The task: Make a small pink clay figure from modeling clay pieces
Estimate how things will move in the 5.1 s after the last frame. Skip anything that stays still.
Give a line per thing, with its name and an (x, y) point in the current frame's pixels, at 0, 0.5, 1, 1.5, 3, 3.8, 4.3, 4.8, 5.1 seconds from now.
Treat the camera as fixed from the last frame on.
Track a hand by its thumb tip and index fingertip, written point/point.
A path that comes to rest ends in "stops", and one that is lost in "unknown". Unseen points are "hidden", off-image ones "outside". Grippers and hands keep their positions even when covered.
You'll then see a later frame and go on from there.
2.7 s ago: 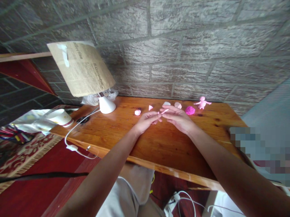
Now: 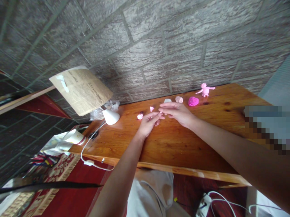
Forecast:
left hand: (162, 114)/(164, 116) (161, 114)/(162, 115) (161, 114)/(162, 115) (160, 113)/(163, 115) (159, 114)/(161, 116) (158, 111)/(159, 114) (157, 110)/(158, 112) (160, 113)/(161, 113) (161, 114)/(162, 115)
right hand: (159, 111)/(159, 107) (158, 109)/(158, 112) (158, 111)/(157, 111) (159, 108)/(160, 110) (158, 114)/(156, 108) (162, 105)/(162, 102) (159, 111)/(159, 107) stops

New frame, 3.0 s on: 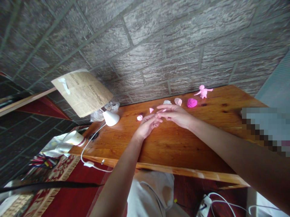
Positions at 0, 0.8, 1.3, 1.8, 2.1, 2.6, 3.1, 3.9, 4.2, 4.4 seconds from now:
right hand: (157, 115)/(155, 109) (162, 107)/(161, 103) (158, 112)/(158, 108) (159, 112)/(159, 107) (159, 111)/(159, 106) (160, 111)/(159, 106) (159, 113)/(157, 106) stops

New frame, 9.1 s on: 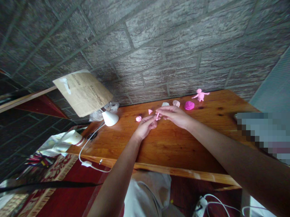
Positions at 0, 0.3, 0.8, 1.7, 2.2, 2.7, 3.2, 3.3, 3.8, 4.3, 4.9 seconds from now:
thin pink clay strip: (158, 116) (158, 115) (158, 113) (159, 112) (159, 110) (159, 111) (160, 111) (161, 111) (161, 112) stops
pink clay cone: (150, 112) (150, 112) (150, 112) (150, 111) (151, 108) (154, 111) (156, 111) (157, 111) (158, 113) stops
left hand: (158, 117)/(158, 122) (158, 117)/(159, 121) (158, 117)/(159, 120) (153, 112)/(149, 112) (154, 110)/(153, 108) (158, 113)/(157, 111) (160, 114)/(157, 109) (160, 114)/(157, 109) (161, 115)/(159, 110) (161, 115)/(159, 111) (162, 115)/(160, 112)
right hand: (157, 111)/(155, 113) (158, 110)/(155, 111) (156, 114)/(154, 114) (157, 113)/(157, 112) (160, 109)/(159, 109) (160, 110)/(160, 111) (160, 111)/(159, 110) (160, 111)/(159, 111) (159, 112)/(158, 113) stops

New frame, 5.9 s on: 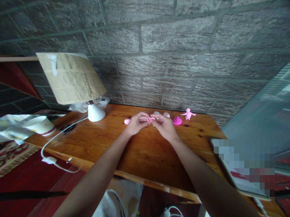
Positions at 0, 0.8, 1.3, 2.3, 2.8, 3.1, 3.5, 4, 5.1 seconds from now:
left hand: (151, 124)/(148, 118) (152, 124)/(151, 120) (152, 123)/(151, 119) (147, 114)/(145, 118) stops
right hand: (150, 120)/(149, 117) (151, 119)/(152, 116) (152, 117)/(153, 114) (157, 113)/(155, 115) (151, 116)/(150, 121) (149, 118)/(148, 120) stops

